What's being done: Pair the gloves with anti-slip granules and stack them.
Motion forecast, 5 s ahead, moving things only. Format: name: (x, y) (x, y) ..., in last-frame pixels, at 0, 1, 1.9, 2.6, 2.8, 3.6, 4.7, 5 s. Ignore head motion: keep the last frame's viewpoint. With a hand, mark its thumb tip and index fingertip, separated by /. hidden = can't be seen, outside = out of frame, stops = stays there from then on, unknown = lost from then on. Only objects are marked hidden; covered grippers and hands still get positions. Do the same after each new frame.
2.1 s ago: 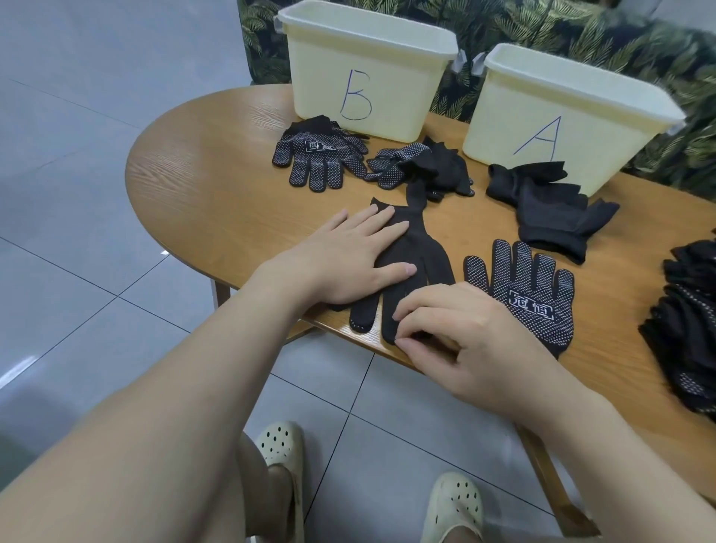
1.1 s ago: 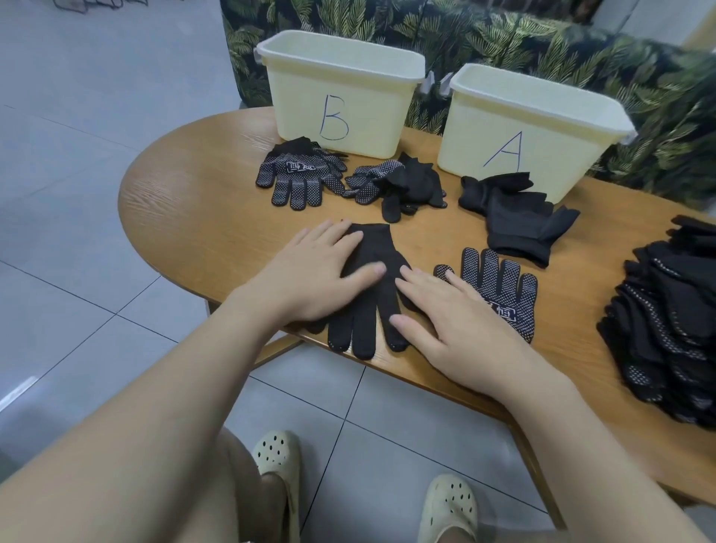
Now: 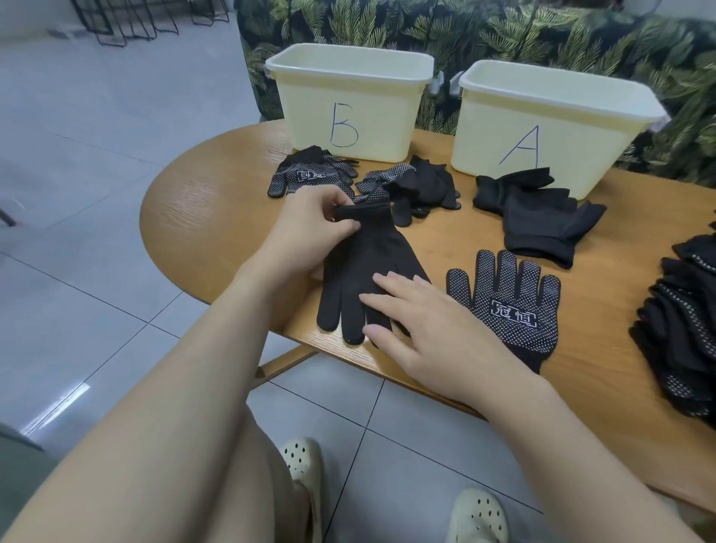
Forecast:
pair of black dotted gloves: (369, 266) (380, 284) (387, 295) (381, 295) (378, 295) (384, 297) (374, 295) (409, 276)
left hand: (355, 225)/(351, 222) (358, 258)/(371, 249) (374, 298)/(363, 284) (360, 307)/(363, 273) (356, 312)/(361, 270) (368, 302)/(358, 251) (371, 265)/(355, 252) (381, 251)/(381, 244)
right hand: (365, 325)/(358, 288) (392, 331)/(387, 286) (398, 308)/(391, 284) (398, 308)/(386, 296) (393, 316)/(382, 307) (390, 306)/(391, 262) (396, 268)/(395, 264) (432, 249)/(428, 239)

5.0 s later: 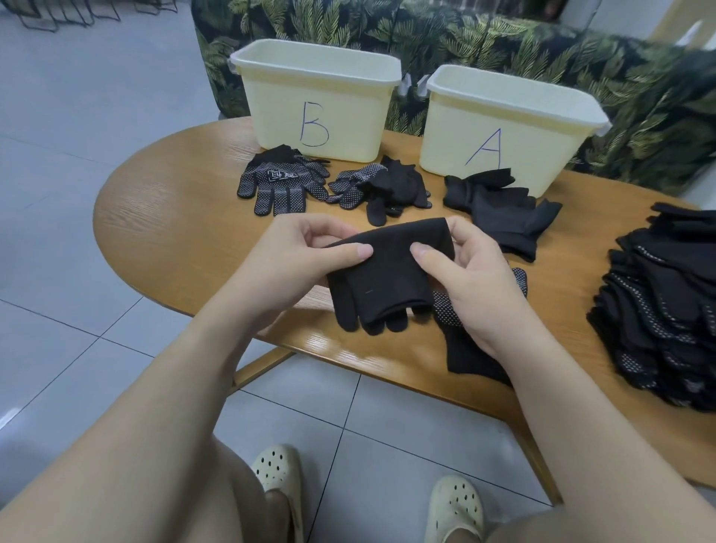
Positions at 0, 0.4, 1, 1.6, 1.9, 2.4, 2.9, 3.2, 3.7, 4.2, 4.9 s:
pair of black dotted gloves: (386, 274) (438, 305) (641, 297) (695, 250) (695, 257) (684, 266) (714, 258) stops
black glove with white grip dots: (464, 330) (464, 330) (464, 330) (464, 330) (464, 330) (464, 330) (464, 330) (481, 306) (406, 286) (379, 272) (375, 290)
black glove with white grip dots: (377, 185) (377, 185) (377, 185) (377, 185) (377, 185) (377, 185) (377, 185) (377, 185) (377, 185) (373, 176) (375, 167)
left hand: (365, 250)/(364, 243) (434, 273)/(433, 267) (650, 282)/(624, 294) outside/(649, 214) outside/(670, 226) (703, 235)/(652, 238) (498, 278)/(494, 272) (473, 312)/(470, 272) (407, 295)/(402, 260) (370, 244)/(359, 236) (359, 211)/(350, 198)
right hand: (414, 247)/(409, 238) (473, 315)/(467, 292) outside outside outside outside (564, 270)/(561, 264) (504, 255)/(499, 244) (410, 223)/(407, 213) (377, 173)/(392, 155) (391, 146)/(385, 143)

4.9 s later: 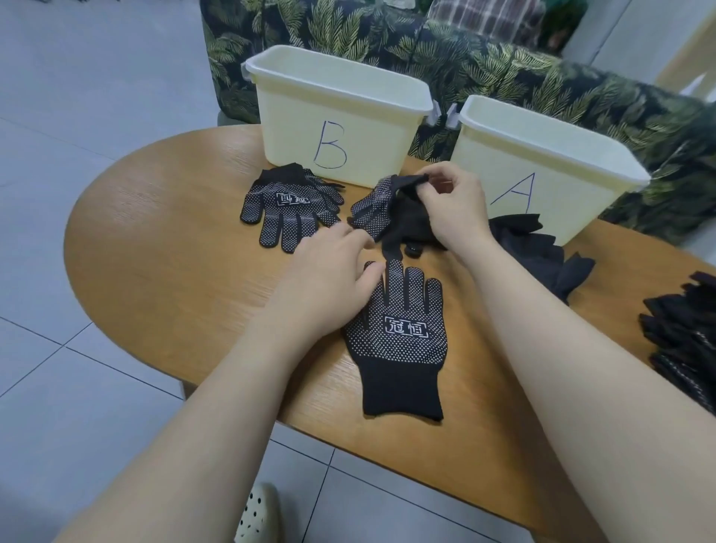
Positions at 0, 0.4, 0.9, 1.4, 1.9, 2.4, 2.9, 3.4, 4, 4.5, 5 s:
black glove with white grip dots: (403, 330) (403, 330) (403, 330) (403, 330) (403, 330) (403, 330) (403, 330) (403, 330) (417, 322) (354, 291) (335, 309)
black glove with white grip dots: (397, 202) (445, 227) (493, 328) (558, 369) (525, 368) (518, 328) (582, 265) (561, 425) (545, 420) (486, 359) (475, 339)
left hand: (383, 257)/(372, 238) (422, 235)/(424, 222) (454, 305)/(461, 309) (515, 363)/(511, 341) (502, 325)/(513, 319) (492, 271)/(495, 274) (540, 241)/(545, 241) (507, 418)/(514, 410) (462, 398)/(462, 336) (402, 343)/(400, 308) (435, 347)/(418, 317)
right hand: (420, 182)/(414, 179) (486, 209)/(478, 214) (574, 303)/(565, 308) (623, 298)/(622, 289) (574, 310)/(535, 316) (535, 301)/(528, 285) (583, 263)/(585, 244) (564, 429)/(544, 421) (531, 439)/(511, 386) (467, 370)/(467, 322) (490, 322)/(483, 310)

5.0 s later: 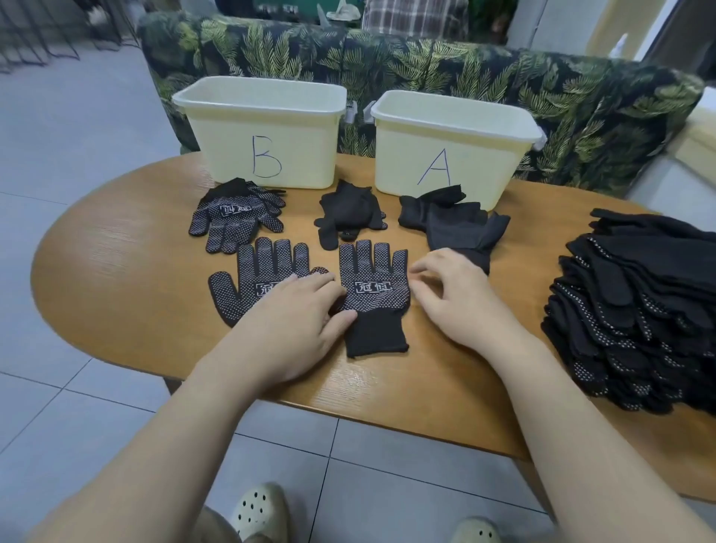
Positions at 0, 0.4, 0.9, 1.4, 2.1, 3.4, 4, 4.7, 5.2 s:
black fingerless glove: (463, 232) (459, 226) (463, 272) (477, 345) (491, 341) (484, 388) stops
black fingerless glove with 5.11 label: (425, 205) (425, 205) (425, 205) (425, 205) (425, 205) (425, 252) (461, 295) (449, 316) (450, 325)
left hand: (356, 307)/(347, 288) (383, 315)/(380, 272) (380, 317)/(371, 277) (430, 322)/(425, 289) (430, 263)/(447, 237) (404, 219)/(431, 224) (422, 279)/(420, 289) (417, 294)/(406, 297) (412, 299)/(407, 272)
right hand: (412, 282)/(408, 273) (459, 260)/(448, 245) (464, 305)/(448, 291) (468, 387)/(450, 359) (500, 334)/(486, 300) (470, 288)/(441, 271) (499, 285)/(496, 295) (491, 298)/(524, 336) (494, 312)/(522, 339)

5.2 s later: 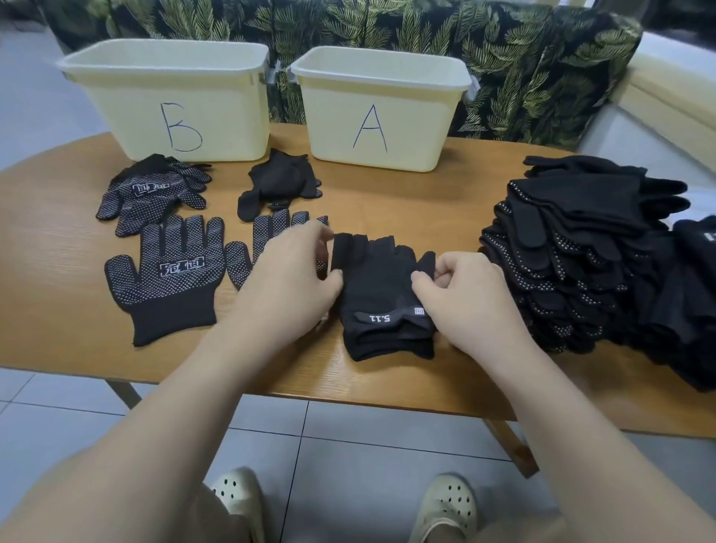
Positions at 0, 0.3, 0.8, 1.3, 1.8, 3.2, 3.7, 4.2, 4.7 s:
black fingerless glove: (388, 348) (390, 346) (397, 346) (385, 353) (402, 360) hidden hidden hidden hidden
black fingerless glove with 5.11 label: (383, 289) (402, 300) (404, 297) (388, 294) (395, 295) (514, 357) (695, 277) outside outside
left hand: (338, 265)/(332, 236) (398, 289)/(409, 254) (393, 308)/(400, 259) (375, 305)/(380, 257) (387, 314)/(371, 259) (504, 394)/(532, 416) outside outside outside
right hand: (421, 270)/(447, 293) (416, 268)/(430, 291) (440, 284)/(444, 296) (404, 299)/(397, 305) (426, 297)/(416, 294) (676, 396)/(671, 394) outside outside outside

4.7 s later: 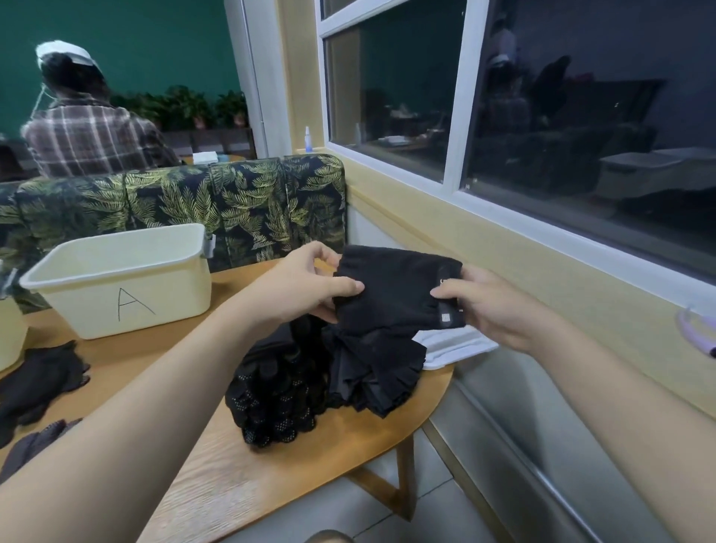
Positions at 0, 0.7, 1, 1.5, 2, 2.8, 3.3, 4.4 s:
black glove with white grip dots: (34, 446) (34, 446) (34, 446) (34, 446) (34, 446) (34, 446) (34, 446) (69, 457)
black fingerless glove with 5.11 label: (394, 289) (399, 261) (391, 251) (396, 296) (387, 325) (340, 331) (346, 340) (283, 379)
left hand: (362, 284)/(343, 269) (406, 270)/(392, 251) (421, 268)/(389, 245) (372, 249)/(368, 255) (357, 294)/(333, 300) (317, 295)/(310, 297) (135, 376)/(132, 386) outside
right hand: (432, 292)/(418, 282) (402, 241)/(399, 250) (387, 210)/(384, 236) (399, 271)/(381, 267) (377, 301)/(380, 308) (349, 335)/(339, 304) (342, 343)/(340, 309) (10, 542)/outside

